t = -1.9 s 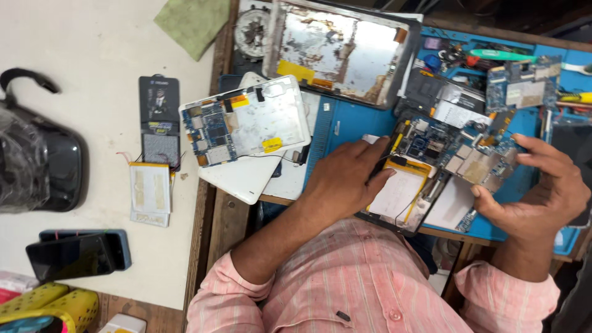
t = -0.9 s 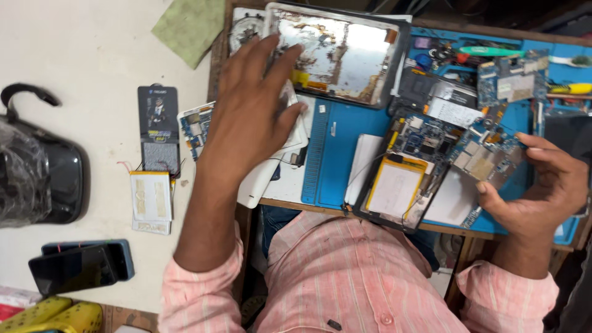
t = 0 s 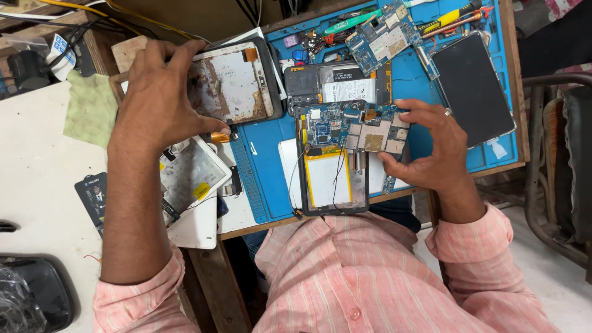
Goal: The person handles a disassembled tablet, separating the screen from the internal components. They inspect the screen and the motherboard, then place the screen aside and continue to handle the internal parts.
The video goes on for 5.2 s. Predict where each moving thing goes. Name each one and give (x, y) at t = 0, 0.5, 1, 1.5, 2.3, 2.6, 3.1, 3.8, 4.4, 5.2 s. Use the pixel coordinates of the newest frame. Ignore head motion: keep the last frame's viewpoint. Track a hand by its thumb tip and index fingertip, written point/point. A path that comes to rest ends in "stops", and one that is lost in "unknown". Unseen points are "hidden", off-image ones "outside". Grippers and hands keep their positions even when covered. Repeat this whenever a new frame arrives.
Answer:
blue circuit board with metal shields: (376, 132) (376, 133) (369, 132) (370, 132) (367, 132) (367, 131) (368, 128) (367, 129) (360, 125) (359, 129)
LCD panel with rusty metal back: (213, 90) (212, 81) (204, 86) (205, 88) (222, 123) (225, 123) (231, 127) (188, 152) (160, 219) (194, 175)
white-framed touchscreen glass: (208, 88) (207, 79) (202, 84) (203, 84) (219, 107) (220, 105) (225, 109) (221, 112) stops
black tablet back cover: (220, 88) (218, 79) (215, 81) (214, 80) (231, 108) (230, 107) (236, 110) (227, 110) stops
left hand: (220, 132)/(198, 44) (217, 125)/(187, 37) (182, 64)/(173, 41) (182, 67)/(172, 53) (204, 86)/(203, 82) (203, 89)/(202, 73) (234, 157)/(228, 95) (173, 165)/(139, 153) (138, 225)/(126, 192) (228, 212)/(171, 141)
right hand: (381, 151)/(406, 116) (378, 155)/(402, 115) (375, 152)/(395, 110) (374, 154)/(393, 112) (374, 151)/(389, 113) (374, 150)/(387, 112) (374, 148)/(387, 111) (374, 148)/(388, 114) (369, 148)/(386, 113) (364, 150)/(382, 116)

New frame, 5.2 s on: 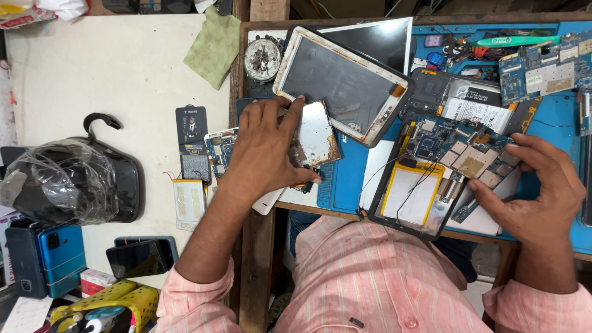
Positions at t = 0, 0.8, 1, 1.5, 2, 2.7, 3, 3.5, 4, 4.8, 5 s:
blue circuit board with metal shields: (476, 155) (482, 161) (483, 158) (522, 156) (548, 147) (549, 203) (495, 195) (485, 193) (486, 188) (481, 177) (481, 177)
LCD panel with rusty metal back: (291, 137) (263, 142) (263, 139) (267, 152) (267, 152) (267, 152) (267, 152) (267, 152) (267, 152) (267, 157) (262, 165)
white-framed touchscreen glass: (340, 85) (340, 85) (340, 85) (344, 94) (340, 93) (344, 78) (348, 78) (345, 90) (346, 57) (164, 146) (156, 165)
left hand: (313, 183)/(295, 98) (282, 178)/(267, 104) (286, 177)/(270, 97) (333, 137)/(365, 57) (332, 132)/(364, 57) (341, 125)/(357, 46) (342, 123)/(363, 37) (338, 117)/(365, 25) (316, 56)/(304, 41) (145, 169)/(136, 148) (138, 185)/(130, 166)
right hand: (471, 180)/(513, 152) (477, 181)/(517, 154) (478, 181)/(521, 154) (559, 155)/(585, 153) (581, 163)/outside (584, 185)/outside (530, 180)/(536, 156) (519, 164)/(533, 148) (520, 162)/(528, 155) (293, 196)/(265, 153) (280, 200)/(244, 148)

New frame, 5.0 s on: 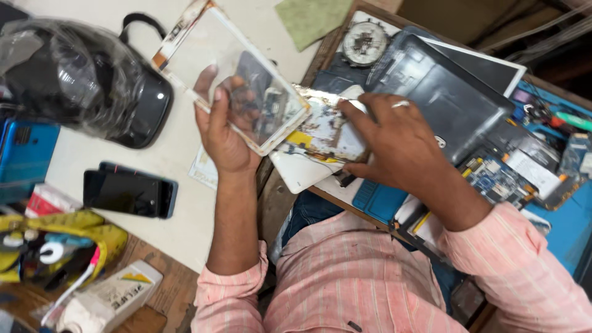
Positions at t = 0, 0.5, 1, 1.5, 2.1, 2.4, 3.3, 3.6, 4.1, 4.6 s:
LCD panel with rusty metal back: (326, 128) (331, 127) (423, 87) (555, 101) (577, 150) (514, 149) (475, 129) (475, 129) (480, 127) (480, 124)
white-framed touchscreen glass: (231, 79) (215, 73) (243, 64) (345, 64) (495, 93) (528, 100) (488, 104) (491, 106) (485, 113) (479, 114)
left hand: (219, 89)/(212, 67) (205, 83)/(195, 60) (229, 78)/(221, 52) (332, 76)/(323, 45) (492, 108)/(507, 85) (510, 135)/(509, 130) (469, 117)/(469, 127) (466, 118)/(467, 127) (470, 120)/(468, 131) (472, 119)/(471, 127)
right hand: (346, 169)/(342, 102) (355, 170)/(352, 108) (500, 149)/(466, 95) outside/(549, 112) outside/(574, 153) outside/(531, 147) (567, 188)/(566, 171) (572, 191)/(574, 176) (572, 189)/(576, 178) (546, 188)/(571, 175)

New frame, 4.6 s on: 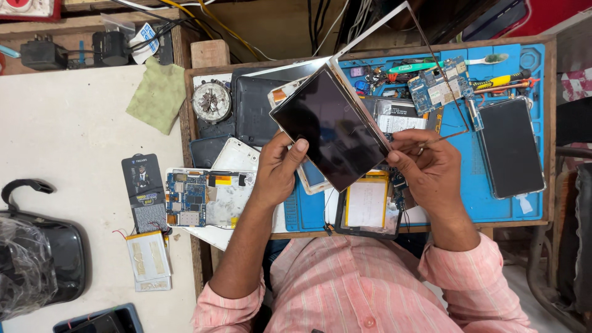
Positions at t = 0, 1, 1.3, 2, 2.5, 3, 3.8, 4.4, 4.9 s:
LCD panel with rusty metal back: (330, 127) (336, 108) (359, 104) (376, 109) (371, 106) (375, 111) (401, 143) (405, 146) (412, 150)
white-framed touchscreen glass: (310, 132) (328, 127) (349, 124) (363, 128) (359, 132) (361, 132) (371, 153) (373, 154) (373, 162)
left hand: (303, 142)/(312, 143) (311, 114)/(319, 124) (335, 116)/(347, 117) (345, 124)/(351, 134) (341, 122)/(347, 134) (345, 125)/(353, 134) (379, 148)/(376, 151) (383, 152)/(379, 155) (386, 160)/(371, 163)
right hand: (392, 153)/(399, 136) (400, 138)/(404, 129) (422, 138)/(421, 127) (442, 136)/(447, 126) (437, 140)/(440, 129) (448, 142)/(444, 138) (447, 143)/(443, 137) (446, 144)/(450, 137) (453, 141)/(459, 131)

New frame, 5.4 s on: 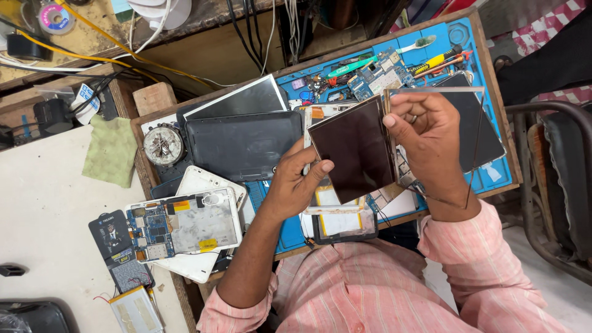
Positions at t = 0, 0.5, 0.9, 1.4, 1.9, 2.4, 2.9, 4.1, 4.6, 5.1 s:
LCD panel with rusty metal back: (353, 150) (351, 151) (348, 147) (337, 137) (325, 128) (324, 123) (318, 122) (361, 133) (362, 150) (360, 152)
white-framed touchscreen glass: (335, 159) (335, 159) (335, 159) (335, 159) (335, 159) (335, 159) (335, 159) (323, 164) (328, 165) (328, 165)
left hand: (332, 164)/(331, 162) (330, 162)/(334, 155) (324, 156)/(322, 165) (309, 146)/(315, 157) (298, 138)/(309, 144) (301, 139)/(306, 154) (294, 136)/(301, 149) (315, 147)/(283, 111) (299, 146)/(299, 138) (325, 157)/(326, 140)
right hand: (387, 119)/(395, 103) (387, 124)/(392, 111) (381, 121)/(382, 106) (393, 130)/(392, 112) (376, 159)/(390, 135) (387, 140)/(388, 133) (372, 153)/(377, 133) (415, 139)/(413, 136) (413, 148)/(412, 144) (405, 152)/(405, 142)

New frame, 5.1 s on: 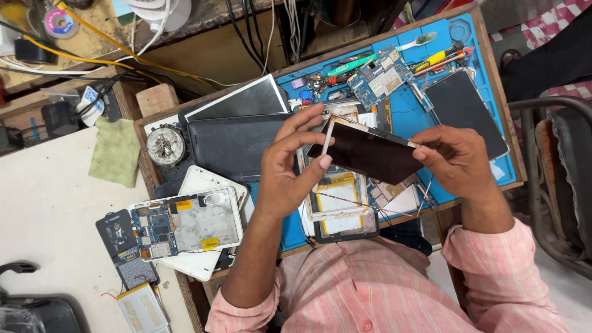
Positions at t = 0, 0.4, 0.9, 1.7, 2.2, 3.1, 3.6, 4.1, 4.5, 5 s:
LCD panel with rusty metal back: (367, 153) (368, 157) (361, 165) (359, 164) (358, 164) (355, 173) (358, 182) (358, 170) (346, 171) (356, 173)
left hand: (330, 159)/(332, 141) (329, 148)/(327, 133) (324, 144)/(313, 129) (340, 148)/(323, 125) (344, 148)/(330, 127) (337, 161)/(333, 150) (335, 146)/(335, 140) (323, 175)/(327, 128) (324, 164)/(331, 147) (345, 166)/(351, 149)
right hand: (415, 152)/(414, 141) (405, 152)/(404, 138) (400, 160)/(398, 148) (381, 165)/(389, 151) (378, 169)/(382, 152) (375, 176)/(375, 164) (374, 161)/(367, 153) (381, 148)/(369, 146) (374, 155)/(368, 152) (377, 147)/(371, 141)

